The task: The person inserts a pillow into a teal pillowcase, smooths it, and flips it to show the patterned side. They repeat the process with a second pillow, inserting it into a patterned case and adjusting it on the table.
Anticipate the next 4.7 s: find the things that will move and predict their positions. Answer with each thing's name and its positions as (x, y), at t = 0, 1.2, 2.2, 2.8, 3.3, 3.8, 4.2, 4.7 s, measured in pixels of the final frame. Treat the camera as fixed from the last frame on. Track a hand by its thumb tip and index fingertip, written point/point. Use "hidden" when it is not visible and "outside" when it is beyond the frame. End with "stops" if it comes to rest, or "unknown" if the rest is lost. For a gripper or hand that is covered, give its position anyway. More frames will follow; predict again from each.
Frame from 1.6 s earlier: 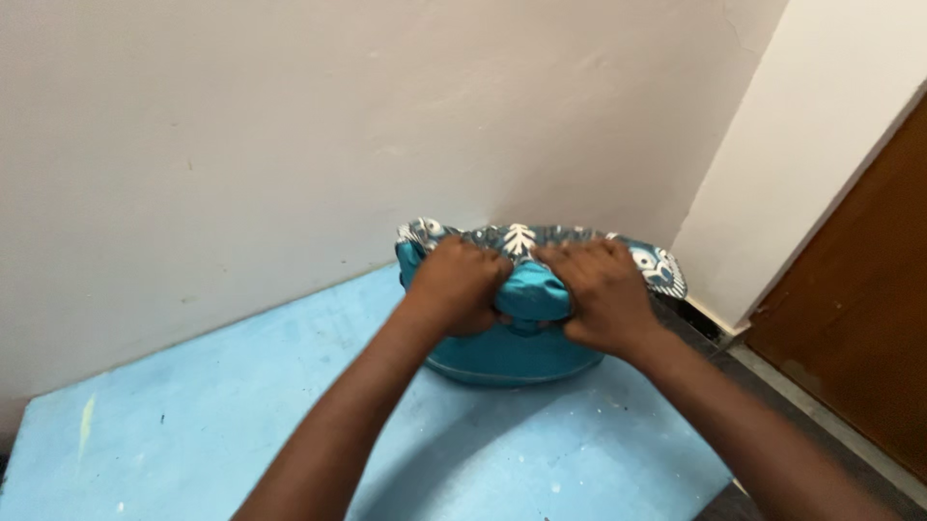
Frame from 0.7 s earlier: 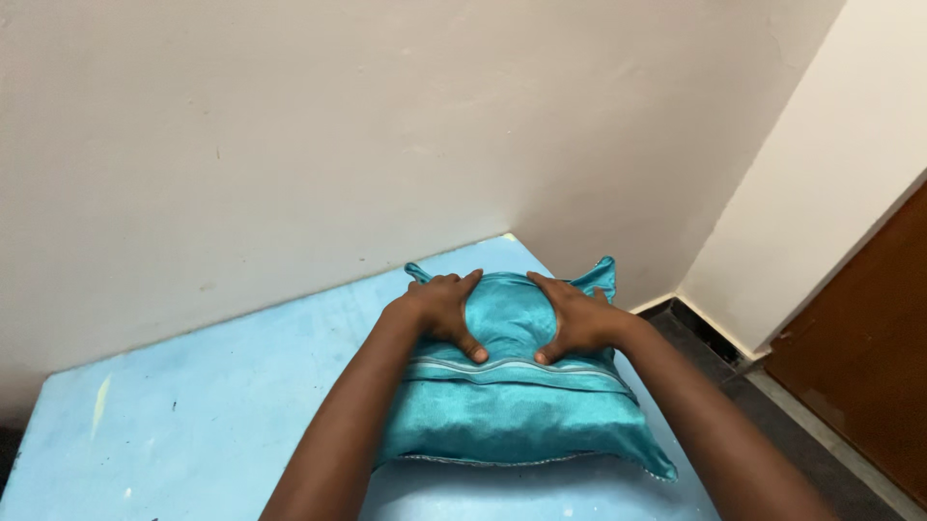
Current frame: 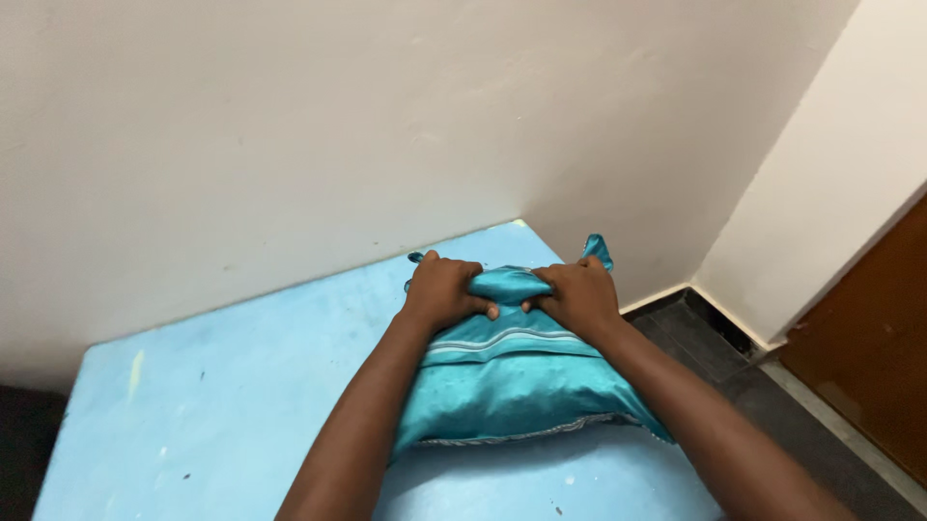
teal pillow with floral patterned front: (517, 359) (417, 389) (424, 376) (415, 389) (411, 394) (412, 368) (405, 338) (410, 387)
left hand: (499, 324)/(473, 292) (369, 392)/(313, 308) (381, 461)/(353, 343) (357, 357)/(338, 384) outside/(293, 398) (420, 473)/(357, 352) (389, 395)/(362, 377) (364, 462)/(337, 377)
right hand: (524, 306)/(528, 287) (469, 378)/(454, 279) (501, 432)/(446, 311) (440, 328)/(449, 330) (534, 462)/(466, 322) (468, 468)/(438, 331) (454, 384)/(445, 322) (523, 438)/(470, 309)

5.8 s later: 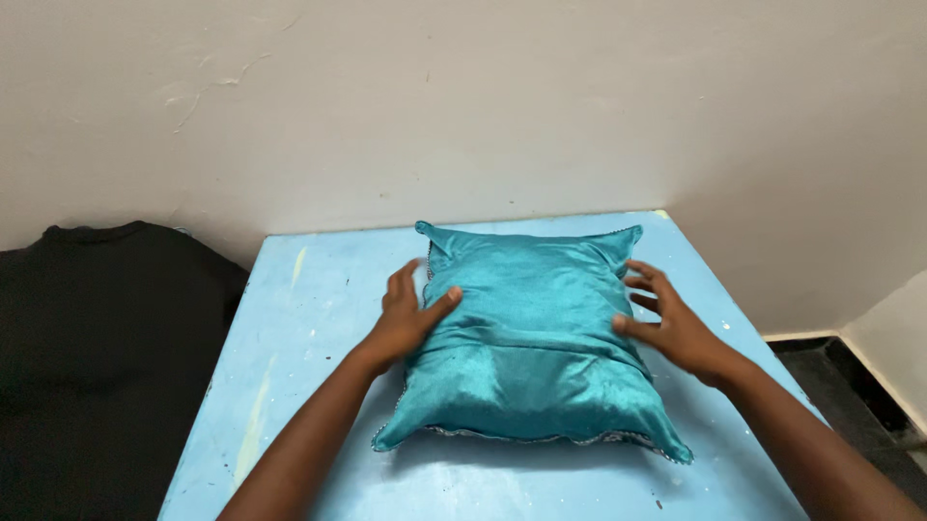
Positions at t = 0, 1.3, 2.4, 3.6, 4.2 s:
teal pillow with floral patterned front: (530, 333) (544, 223) (536, 340) (533, 315) (536, 314)
left hand: (456, 297)/(415, 264) (419, 258)/(398, 201) (471, 435)/(477, 295) (458, 358)/(481, 276) (441, 362)/(466, 279)
right hand: (612, 324)/(628, 263) (634, 258)/(644, 228) (610, 414)/(584, 288) (601, 358)/(577, 277) (627, 361)/(590, 281)

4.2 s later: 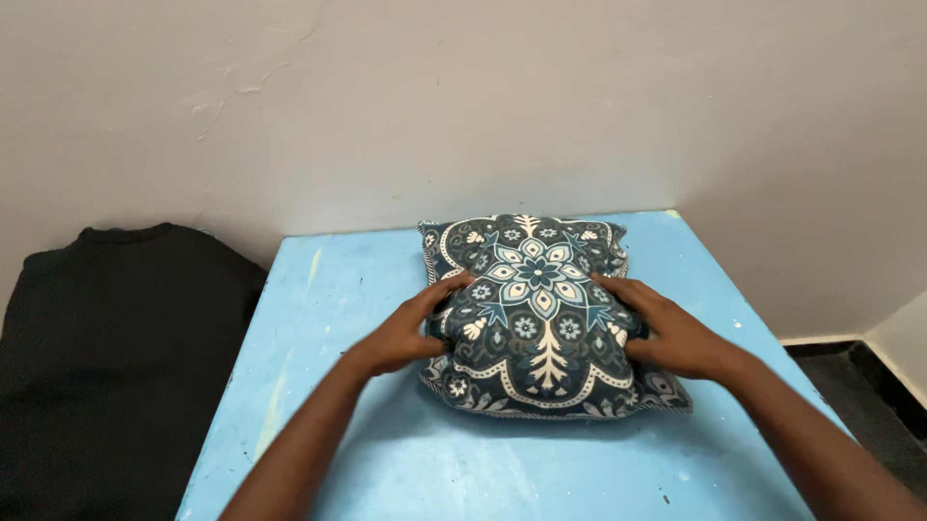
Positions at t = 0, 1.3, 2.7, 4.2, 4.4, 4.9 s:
teal pillow with floral patterned front: (539, 307) (528, 310) (534, 323) (530, 333) (537, 332) (524, 338)
left hand: (452, 353)/(473, 276) (432, 321)/(415, 322) (522, 253)/(463, 237) (530, 265)/(512, 242) (544, 263)/(526, 236) (527, 253)/(489, 263)
right hand: (627, 350)/(590, 275) (589, 328)/(569, 304) (521, 249)/(559, 222) (576, 266)/(601, 240) (546, 280)/(583, 253) (533, 293)/(569, 262)

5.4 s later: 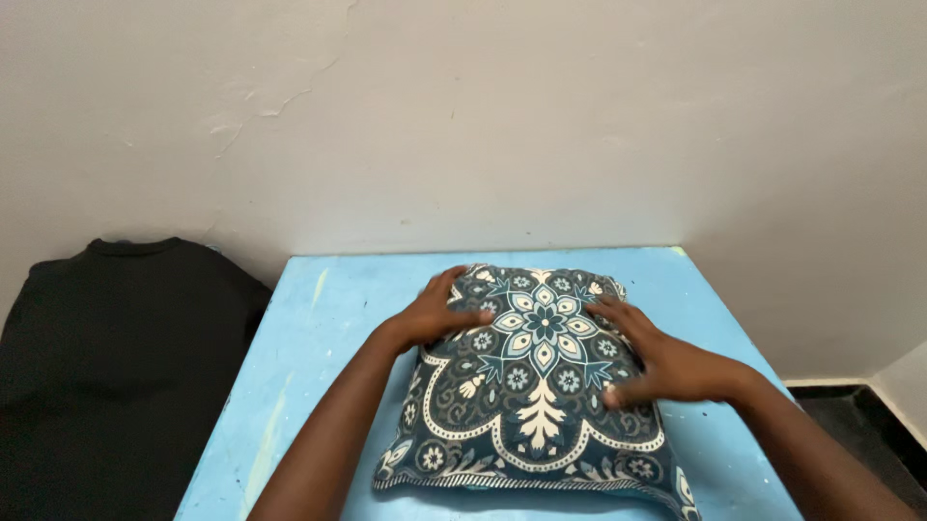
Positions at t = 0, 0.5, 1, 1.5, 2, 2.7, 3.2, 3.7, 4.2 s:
teal pillow with floral patterned front: (539, 369) (525, 356) (531, 366) (550, 376) (551, 377) (540, 378) (536, 376) (494, 345) (508, 310)
left hand: (490, 324)/(463, 270) (481, 309)/(431, 297) (409, 363)/(432, 306) (496, 375)/(498, 367) (481, 370)/(458, 320) (518, 414)/(514, 322) (466, 338)/(464, 317) (324, 322)/(399, 283) (442, 242)/(453, 187)
right hand: (604, 409)/(595, 305) (582, 372)/(607, 312) (648, 345)/(638, 329) (572, 369)/(565, 355) (625, 370)/(616, 330) (574, 412)/(534, 311) (567, 409)/(547, 326) (592, 324)/(578, 287) (593, 265)/(559, 238)

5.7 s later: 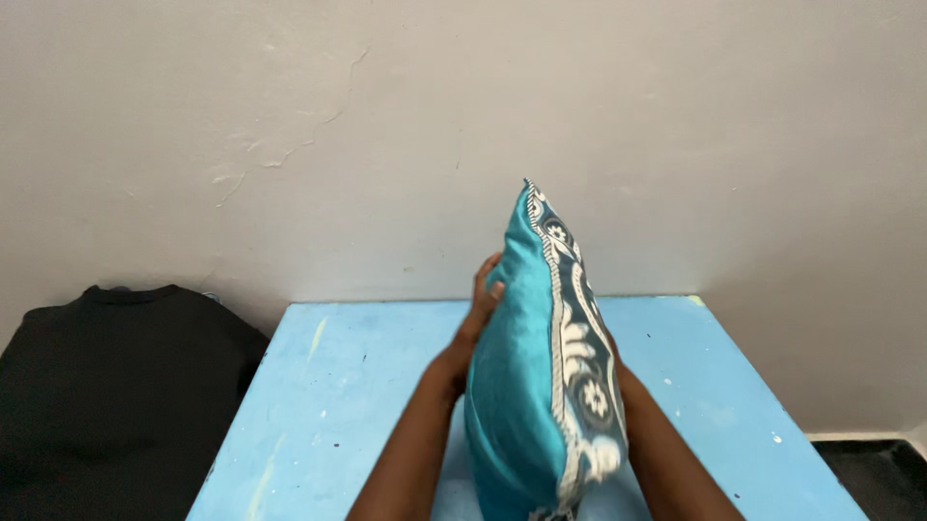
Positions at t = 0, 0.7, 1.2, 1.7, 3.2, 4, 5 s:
teal pillow with floral patterned front: (545, 368) (559, 401) (571, 397) (529, 311) (589, 370) (541, 366) (527, 346)
left hand: (498, 280)/(500, 259) (489, 277)/(492, 321) (470, 409)/(473, 387) (466, 302)/(475, 277) (491, 259)/(521, 312) (501, 360)/(513, 342) (467, 281)/(454, 316)
right hand: (577, 292)/(556, 316) (621, 283)/(592, 311) (640, 470)/(600, 410) (600, 320)/(584, 288) (677, 284)/(670, 276) (599, 348)/(566, 334) (566, 392)/(576, 386)

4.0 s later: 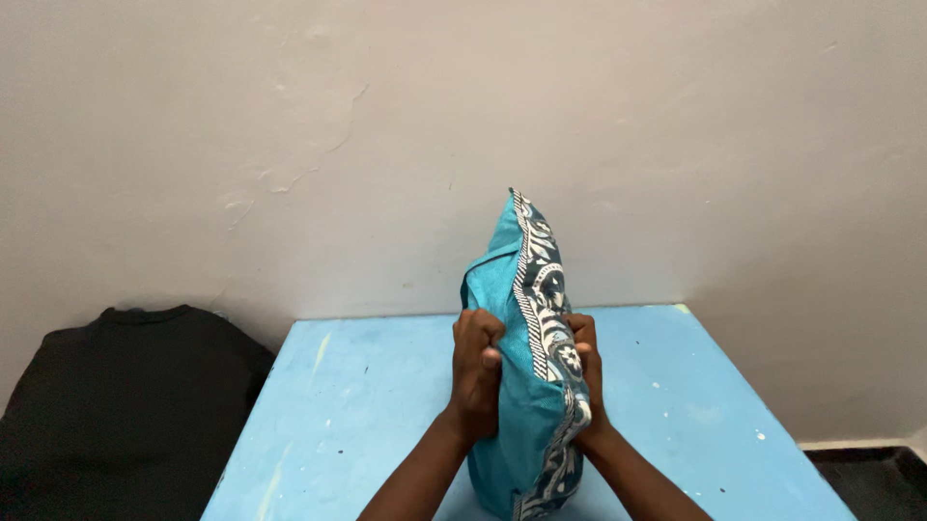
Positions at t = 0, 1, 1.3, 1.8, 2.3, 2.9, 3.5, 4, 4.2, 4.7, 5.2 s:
teal pillow with floral patterned front: (527, 362) (515, 345) (513, 308) (513, 304) (511, 304) (515, 296) (557, 269) (545, 337) (542, 351) (543, 346) (532, 337)
left hand: (487, 352)/(501, 340) (459, 287)/(448, 321) (480, 328)/(463, 289) (496, 334)/(471, 300) (489, 336)/(457, 348) (494, 384)/(470, 318) (502, 311)/(487, 343) (473, 304)/(464, 358) (495, 317)/(488, 344) (501, 355)/(498, 308) (460, 300)/(456, 304)
right hand: (580, 344)/(553, 335) (552, 386)/(562, 381) (530, 341)/(555, 297) (525, 346)/(551, 305) (535, 339)/(542, 336) (521, 399)/(545, 318) (613, 313)/(648, 298) (627, 305)/(655, 302) (606, 303)/(607, 301) (566, 356)/(572, 325) (613, 324)/(617, 335)

